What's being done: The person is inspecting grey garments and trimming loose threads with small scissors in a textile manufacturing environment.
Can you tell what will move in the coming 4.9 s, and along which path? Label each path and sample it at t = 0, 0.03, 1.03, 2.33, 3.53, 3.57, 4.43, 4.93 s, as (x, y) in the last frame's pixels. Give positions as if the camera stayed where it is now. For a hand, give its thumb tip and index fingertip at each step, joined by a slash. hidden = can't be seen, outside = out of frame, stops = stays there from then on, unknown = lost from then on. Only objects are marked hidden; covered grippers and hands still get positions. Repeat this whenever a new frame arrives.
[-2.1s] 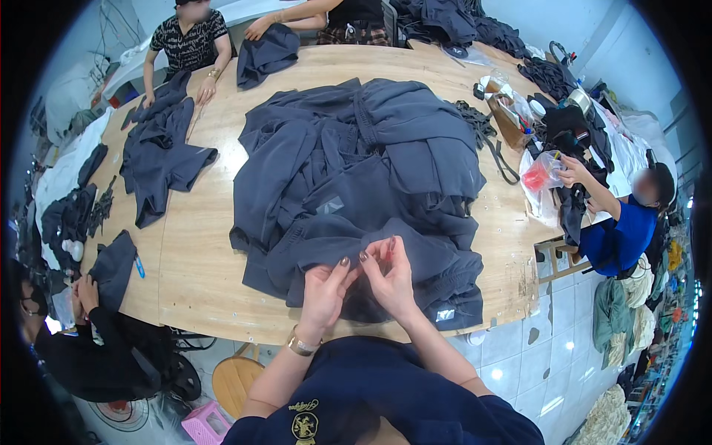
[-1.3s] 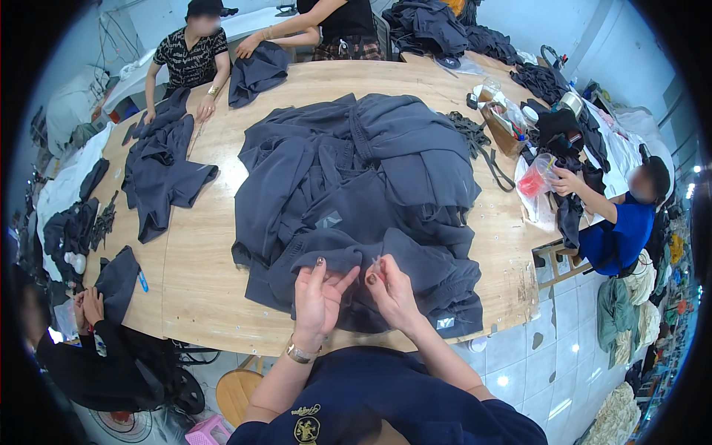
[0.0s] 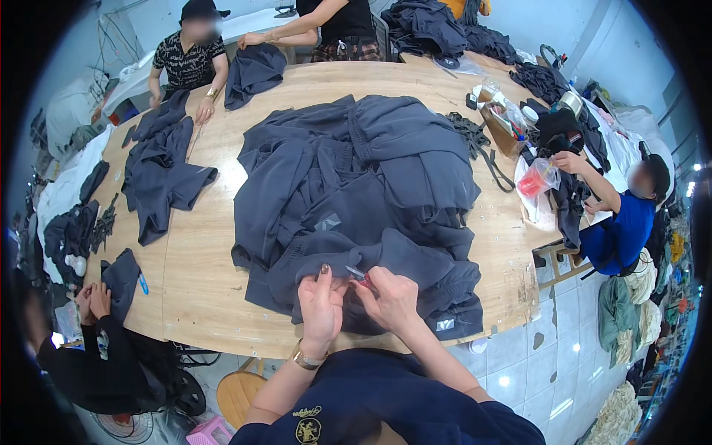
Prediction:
red-handled thread snips: (362, 278) (362, 278) (404, 249) (428, 250) (393, 283) (393, 283) (387, 288) (388, 289)
left hand: (323, 267)/(334, 259) (323, 267)/(334, 259) (362, 294)/(354, 270) (324, 261)/(332, 271) (339, 257)/(339, 269) (340, 257)/(339, 269) (350, 261)/(349, 272) (352, 261)/(351, 271)
right hand: (355, 284)/(372, 286) (356, 283)/(373, 285) (377, 265)/(393, 263) (392, 260)/(411, 261) (391, 297)/(402, 281) (391, 297)/(401, 281) (384, 303)/(398, 289) (386, 303)/(402, 290)

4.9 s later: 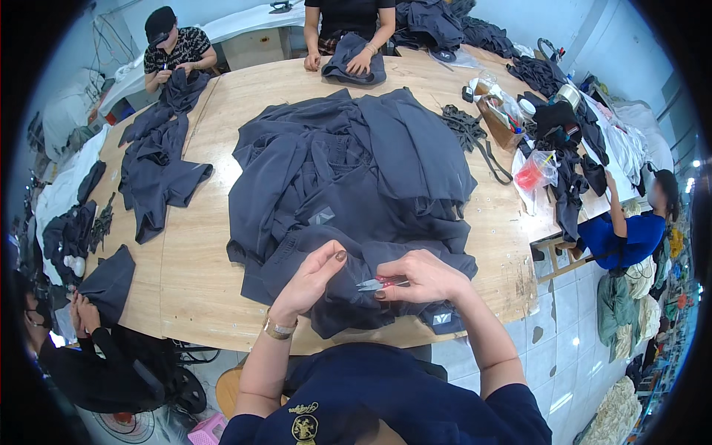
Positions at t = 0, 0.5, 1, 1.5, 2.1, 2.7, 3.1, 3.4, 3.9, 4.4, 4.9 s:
red-handled thread snips: (382, 283) (386, 273) (379, 265) (388, 275) (381, 273) (385, 275) (387, 273) (393, 266) (388, 277) (404, 250) (382, 278)
left hand: (345, 254)/(345, 265) (342, 254)/(344, 265) (343, 261)/(335, 268) (334, 265)/(326, 274) (346, 271)/(334, 282) (352, 276)/(338, 285) (356, 280)/(343, 287) (353, 277)/(341, 285) (339, 263)/(334, 272) (337, 262)/(331, 268) (333, 260)/(331, 264)
right hand: (380, 297)/(396, 284) (383, 284)/(397, 276) (366, 264)/(369, 256) (379, 278)/(389, 280) (371, 280)/(384, 280) (377, 280)/(390, 282) (379, 280)/(391, 281) (384, 275)/(399, 275) (376, 284)/(392, 278) (387, 257)/(396, 255) (371, 285)/(389, 280)

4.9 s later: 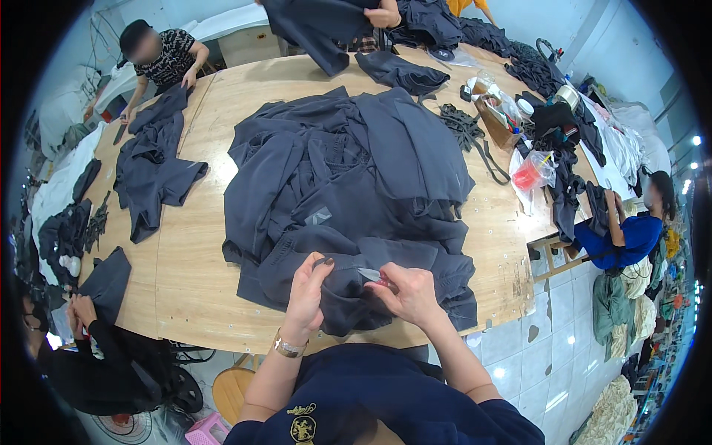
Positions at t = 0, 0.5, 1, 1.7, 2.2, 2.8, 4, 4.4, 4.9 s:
red-handled thread snips: (379, 279) (378, 279) (377, 278) (375, 258) (394, 211) (366, 266) (362, 323) (356, 323) (388, 282)
left hand: (330, 261)/(328, 265) (331, 263)/(328, 267) (335, 265)/(330, 270) (349, 278)/(332, 272) (302, 256)/(294, 252) (332, 276)/(318, 276) (307, 260)/(319, 254) (344, 280)/(347, 279) (329, 272)/(331, 261)

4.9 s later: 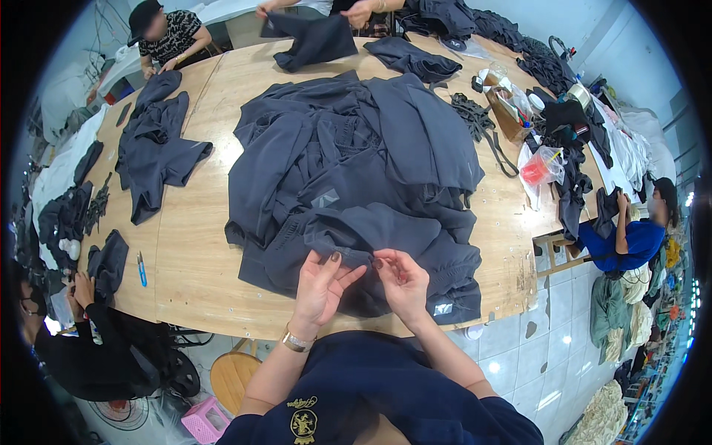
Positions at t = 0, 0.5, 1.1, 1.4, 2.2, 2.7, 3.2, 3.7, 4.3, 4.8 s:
red-handled thread snips: (396, 268) (404, 256) (374, 266) (373, 266) (373, 265) (378, 254) (375, 257) (392, 253) (378, 258) (385, 255)
left hand: (336, 255)/(339, 245) (341, 258)/(342, 249) (339, 258)/(338, 250) (339, 260)/(340, 251) (349, 268)/(350, 255) (359, 276)/(356, 257) (361, 281)/(360, 269) (350, 268)/(357, 261) (358, 269)/(357, 259) (349, 265)/(354, 260)
right hand: (378, 264)/(377, 257) (384, 249)/(386, 245) (365, 272)/(380, 270) (361, 272)/(379, 270) (366, 271)/(379, 269) (368, 261)/(378, 259) (364, 261)/(365, 257) (377, 253)/(374, 254) (368, 265)/(369, 258) (383, 256)/(382, 256)

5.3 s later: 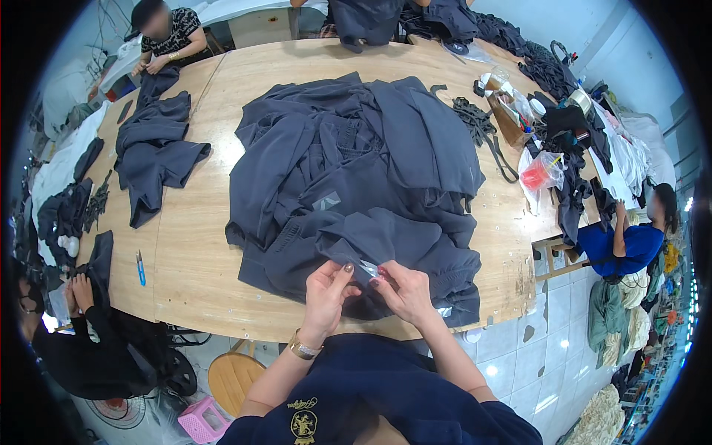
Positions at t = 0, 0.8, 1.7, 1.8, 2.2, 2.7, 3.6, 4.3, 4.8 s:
red-handled thread snips: (377, 273) (386, 259) (379, 264) (375, 265) (383, 264) (378, 273) (372, 271) stops
right hand: (374, 279)/(383, 274) (384, 266)/(386, 267) (374, 270)/(370, 263) (371, 271)/(366, 263) (368, 267)/(366, 266) (376, 280)/(385, 277) (368, 276)/(378, 277) stops

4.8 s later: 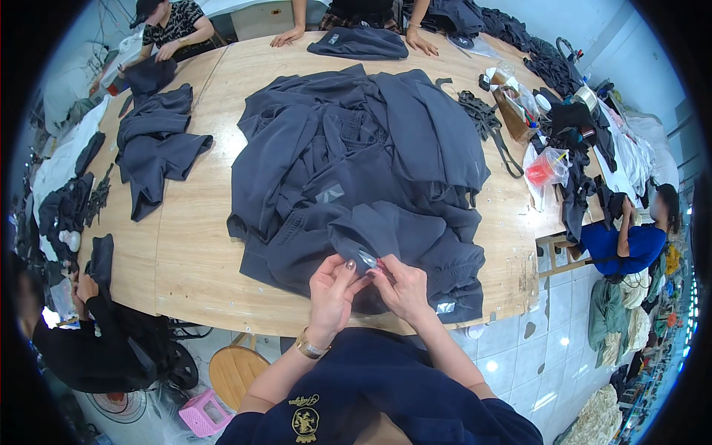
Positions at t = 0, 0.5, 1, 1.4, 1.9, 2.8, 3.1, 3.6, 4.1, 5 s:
red-handled thread snips: (375, 264) (376, 264) (375, 262) (406, 245) (407, 253) (455, 247) (412, 258) (393, 263) (381, 265) (387, 271)
dark grey shorts: (356, 249) (357, 248) (357, 248) (348, 253) (349, 259) (328, 245) (319, 254) (319, 246) (324, 247) (327, 245)
left hand: (348, 264)/(353, 255) (348, 264)/(353, 254) (354, 265)/(357, 257) (375, 286)/(378, 274) (297, 239)/(287, 236) (247, 240)/(228, 227) (256, 257)/(246, 259) (236, 252)/(265, 245) (283, 268)/(293, 247) (325, 268)/(323, 259)
right hand: (371, 272)/(382, 271) (370, 272)/(381, 271) (370, 268)/(380, 268) (397, 252)/(398, 258) (396, 262)/(408, 256) (431, 247)/(440, 247) (393, 261)/(402, 258) (376, 271)/(388, 267) (366, 270)/(380, 267) (372, 276)/(380, 272)

